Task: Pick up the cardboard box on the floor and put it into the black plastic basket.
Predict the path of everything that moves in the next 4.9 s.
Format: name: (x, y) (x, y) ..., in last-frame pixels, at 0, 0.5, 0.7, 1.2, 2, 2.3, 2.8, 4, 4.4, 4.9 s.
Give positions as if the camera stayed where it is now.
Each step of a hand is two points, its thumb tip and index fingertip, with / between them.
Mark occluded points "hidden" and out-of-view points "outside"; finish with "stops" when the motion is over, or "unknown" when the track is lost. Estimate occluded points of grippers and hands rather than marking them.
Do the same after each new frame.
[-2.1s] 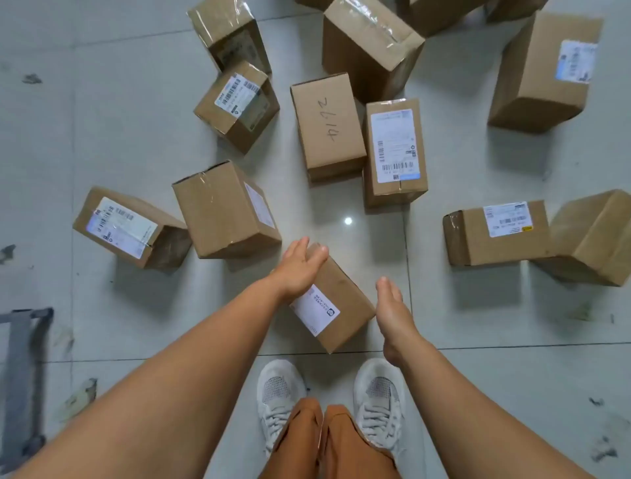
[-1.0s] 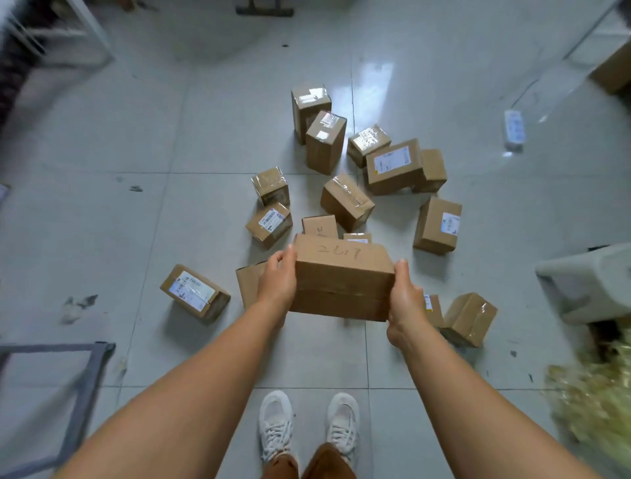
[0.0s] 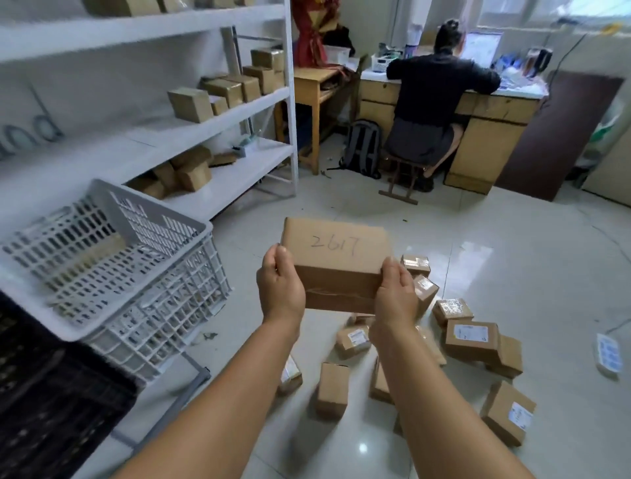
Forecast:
cardboard box marked 2617: (334, 264) (85, 233) outside outside outside outside outside outside stops
left hand: (276, 246)/(282, 242) outside outside outside outside outside outside outside outside/(6, 305) (189, 295)/(201, 301)
right hand: (391, 260)/(388, 259) (144, 211)/(159, 210) (1, 217)/(13, 214) outside outside outside outside outside (44, 287)/(50, 293) (240, 287)/(241, 293)

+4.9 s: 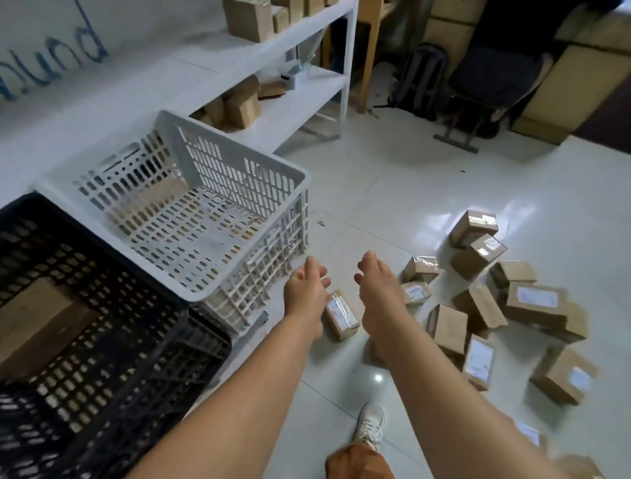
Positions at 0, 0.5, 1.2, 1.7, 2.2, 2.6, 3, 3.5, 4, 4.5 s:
cardboard box marked 2613: (340, 314) (340, 314) (340, 314) (338, 322) (338, 323) (362, 285) (399, 244) (405, 204) (349, 148) (182, 165)
left hand: (313, 259)/(323, 266) (359, 245)/(365, 255) (340, 271)/(341, 277) (336, 290)/(329, 289) (334, 285)/(328, 286) (352, 251)/(345, 258) (380, 218)/(376, 214) (388, 150)/(380, 169) (314, 126)/(310, 118) (71, 147)/(77, 160)
right hand: (370, 253)/(360, 258) (412, 252)/(401, 260) (374, 292)/(369, 297) (361, 315)/(360, 326) (362, 312)/(359, 321) (387, 265)/(388, 273) (435, 226)/(434, 235) (467, 163)/(448, 187) (408, 108)/(397, 134) (227, 118)/(240, 149)

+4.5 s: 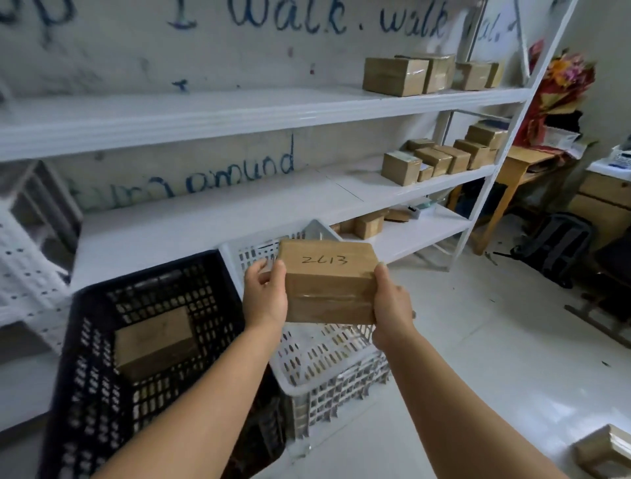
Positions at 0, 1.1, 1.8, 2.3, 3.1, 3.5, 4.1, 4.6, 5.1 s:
cardboard box marked 2613: (328, 281) (180, 368) (185, 383) (170, 385) (163, 377) stops
left hand: (278, 257)/(272, 261) (118, 380)/(108, 381) (151, 397)/(125, 411) (158, 391)/(151, 388) (144, 347)/(151, 346) (236, 351)/(241, 345) (432, 430)/(438, 439) outside outside
right hand: (379, 265)/(376, 285) (212, 335)/(213, 345) (210, 368)/(207, 369) (197, 366)/(199, 365) (193, 330)/(202, 324) (277, 348)/(268, 350) (495, 457)/(487, 458) outside outside

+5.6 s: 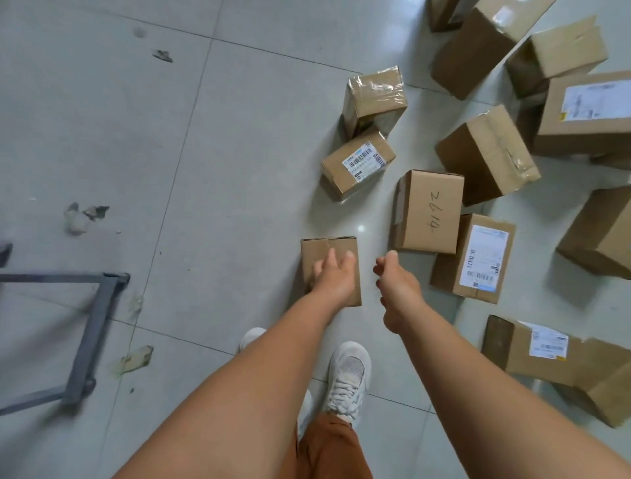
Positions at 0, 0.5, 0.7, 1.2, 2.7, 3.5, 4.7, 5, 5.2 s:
cardboard box marked 2615: (329, 269) (300, 273) (313, 275) (309, 272) hidden hidden hidden outside outside
left hand: (347, 250)/(330, 247) (282, 251)/(256, 246) (272, 249)/(260, 247) (248, 237)/(248, 240) unknown
right hand: (389, 259)/(371, 265) (345, 246)/(351, 248) (339, 244)/(353, 251) (340, 243)/(332, 256) unknown

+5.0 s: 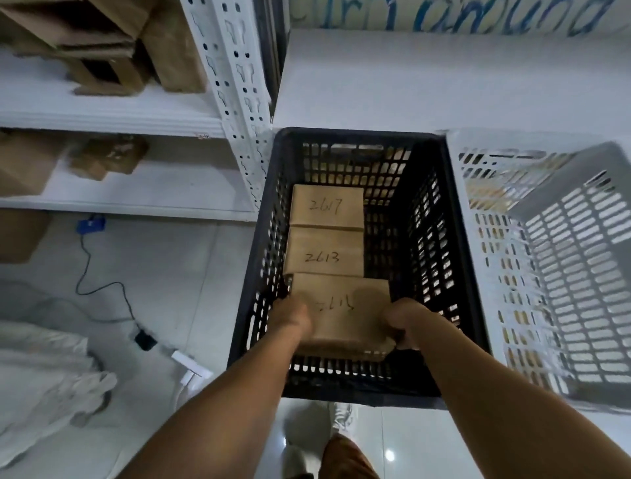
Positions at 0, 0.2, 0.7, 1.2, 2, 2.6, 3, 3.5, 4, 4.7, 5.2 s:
cardboard box marked 2615: (341, 314) (337, 312) (324, 314) (331, 311) stops
left hand: (300, 310)/(298, 313) (314, 320)/(303, 303) (322, 329)/(307, 296) (342, 293)/(329, 276) outside outside outside outside outside outside outside
right hand: (385, 319)/(383, 318) (371, 314)/(374, 319) (356, 321)/(356, 321) (387, 289)/(376, 300) outside outside outside outside outside outside outside

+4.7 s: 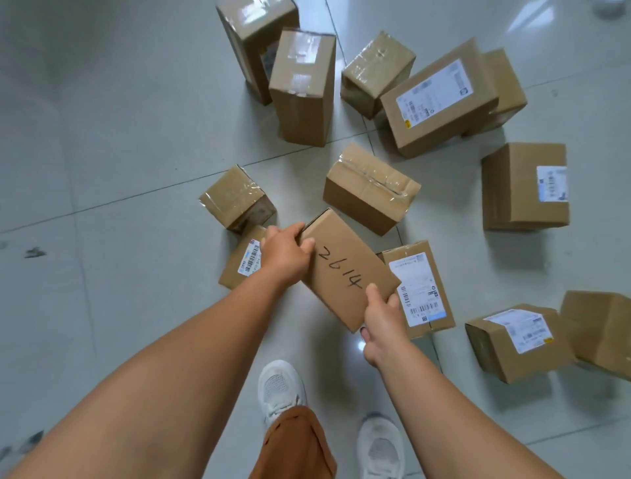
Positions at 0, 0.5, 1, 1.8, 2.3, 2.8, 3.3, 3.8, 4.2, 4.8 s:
cardboard box marked 2614: (345, 269) (331, 197) hidden hidden hidden hidden hidden hidden hidden hidden
left hand: (310, 236)/(305, 223) (198, 192)/(178, 170) unknown
right hand: (371, 286)/(380, 286) (463, 183)/(467, 131) unknown

